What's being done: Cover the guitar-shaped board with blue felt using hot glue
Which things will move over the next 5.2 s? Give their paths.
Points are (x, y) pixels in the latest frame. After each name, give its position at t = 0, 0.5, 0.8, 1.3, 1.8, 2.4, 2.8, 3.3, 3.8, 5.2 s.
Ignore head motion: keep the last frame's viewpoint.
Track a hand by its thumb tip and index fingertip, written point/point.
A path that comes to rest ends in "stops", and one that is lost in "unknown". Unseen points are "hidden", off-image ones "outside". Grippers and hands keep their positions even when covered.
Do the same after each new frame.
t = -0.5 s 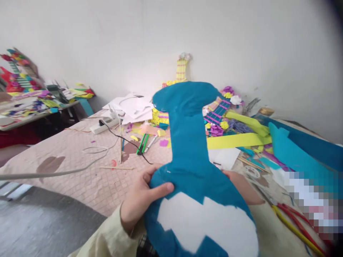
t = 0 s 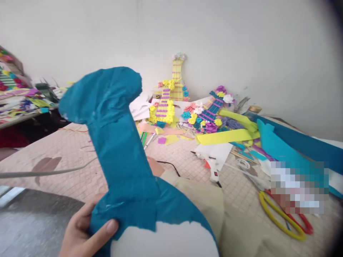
guitar-shaped board covered in blue felt: (138, 196) (159, 182) (176, 187) stops
long wooden stick: (150, 166) (188, 167) (213, 168) (179, 182) (175, 181) (175, 178) (174, 176) (174, 173) (175, 173) (175, 177)
left hand: (126, 215)/(118, 197) (144, 192)/(142, 180) (170, 185)/(167, 175) (162, 193)/(168, 182) (166, 199)/(169, 183) (170, 204)/(170, 181) (168, 200)/(168, 178) (169, 190)/(168, 171) (169, 191)/(169, 171) (167, 194)/(169, 178)

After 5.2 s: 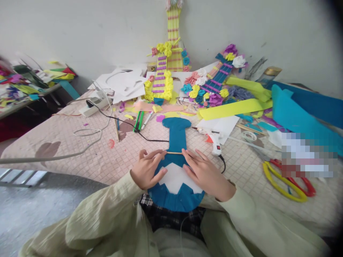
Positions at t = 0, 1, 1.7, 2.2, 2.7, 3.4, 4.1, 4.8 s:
guitar-shaped board covered in blue felt: (176, 163) (176, 163) (176, 163) (176, 163) (176, 163) (174, 156) (192, 136) (193, 136)
long wooden stick: (174, 153) (130, 151) (115, 148) stops
left hand: (165, 169)/(168, 154) (127, 155)/(129, 154) (165, 158)/(167, 155) (170, 153)/(167, 155) (135, 159)/(129, 167) (162, 156)/(162, 149) (189, 130)/(184, 126) (191, 127)/(191, 132)
right hand: (185, 167)/(181, 150) (216, 175)/(212, 167) (247, 187)/(248, 201) unknown

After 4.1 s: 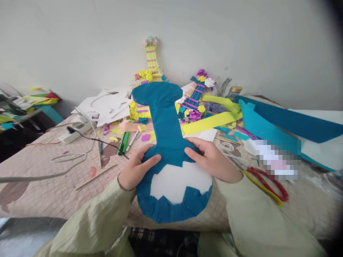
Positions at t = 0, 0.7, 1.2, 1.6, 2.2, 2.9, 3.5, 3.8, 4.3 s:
left hand: (164, 155)/(162, 149) (170, 148)/(172, 152) (171, 151)/(168, 159) (173, 158)/(173, 156) (170, 153)/(168, 160) (169, 154)/(170, 158) (165, 150)/(159, 160) (161, 147)/(159, 156) (165, 148)/(155, 158)
right hand: (185, 148)/(179, 139) (182, 149)/(178, 142) (181, 150)/(181, 146) (177, 153)/(180, 150) (179, 153)/(180, 149) (181, 152)/(179, 150) (181, 152)/(179, 150) (181, 152)/(179, 149) (181, 153)/(178, 147)

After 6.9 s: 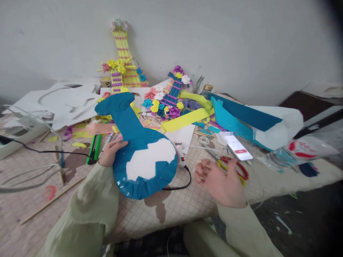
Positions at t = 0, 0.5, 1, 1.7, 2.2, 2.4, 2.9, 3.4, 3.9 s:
guitar-shaped board covered in blue felt: hidden hidden (126, 168) (123, 177) (123, 177) (123, 177) (131, 170) (143, 155) (153, 144)
white hot glue gun: (180, 155) (180, 155) (180, 155) (180, 155) (180, 155) (180, 155) (180, 152) (227, 181) (207, 185)
right hand: (233, 156)/(210, 171) (196, 174)/(192, 160) (223, 184)/(184, 152) outside/(143, 179) (189, 182)/(173, 166) (185, 157)/(187, 168) (185, 162)/(188, 165) (220, 181)/(215, 177) (201, 188)/(198, 180)

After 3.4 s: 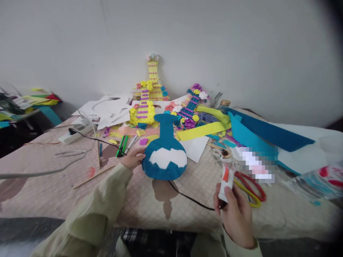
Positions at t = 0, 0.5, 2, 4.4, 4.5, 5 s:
guitar-shaped board covered in blue felt: (159, 155) (168, 148) (168, 148) (143, 138) (147, 141) (152, 169)
white hot glue gun: (227, 182) (208, 182) (223, 188) (186, 151) (187, 151) (188, 154)
small blue felt scrap: (142, 126) (142, 126) (143, 125) (122, 141) (123, 148) (129, 167)
right hand: (225, 187)/(221, 184) (205, 189)/(205, 184) (213, 196)/(212, 201) (184, 150)/(190, 157) (185, 150)/(192, 158) (182, 179)/(180, 176)

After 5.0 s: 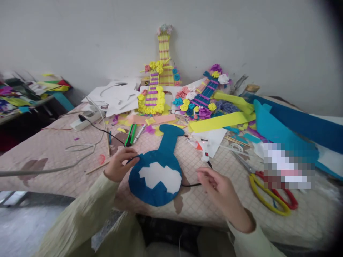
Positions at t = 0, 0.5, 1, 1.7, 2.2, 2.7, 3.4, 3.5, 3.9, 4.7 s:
small blue felt scrap: (138, 160) (169, 178) (172, 177) (174, 181) (173, 181) (174, 182) (161, 188) (154, 184) (143, 174) (147, 196)
left hand: (142, 160)/(142, 160) (171, 170)/(171, 171) (178, 175)/(180, 165) (173, 187)/(179, 176) (167, 183)/(169, 166) (165, 208)/(161, 172) (157, 191)/(147, 203) (148, 184)/(139, 198) (136, 178)/(133, 186) (140, 188)/(140, 189)
right hand: (196, 177)/(193, 172) (183, 190)/(181, 194) (196, 184)/(192, 181) (184, 184)/(180, 176) (182, 181)/(181, 168) (182, 190)/(178, 178) (163, 172)/(163, 175) (160, 169)/(158, 172) (158, 155)/(158, 162) (154, 197)/(156, 199)

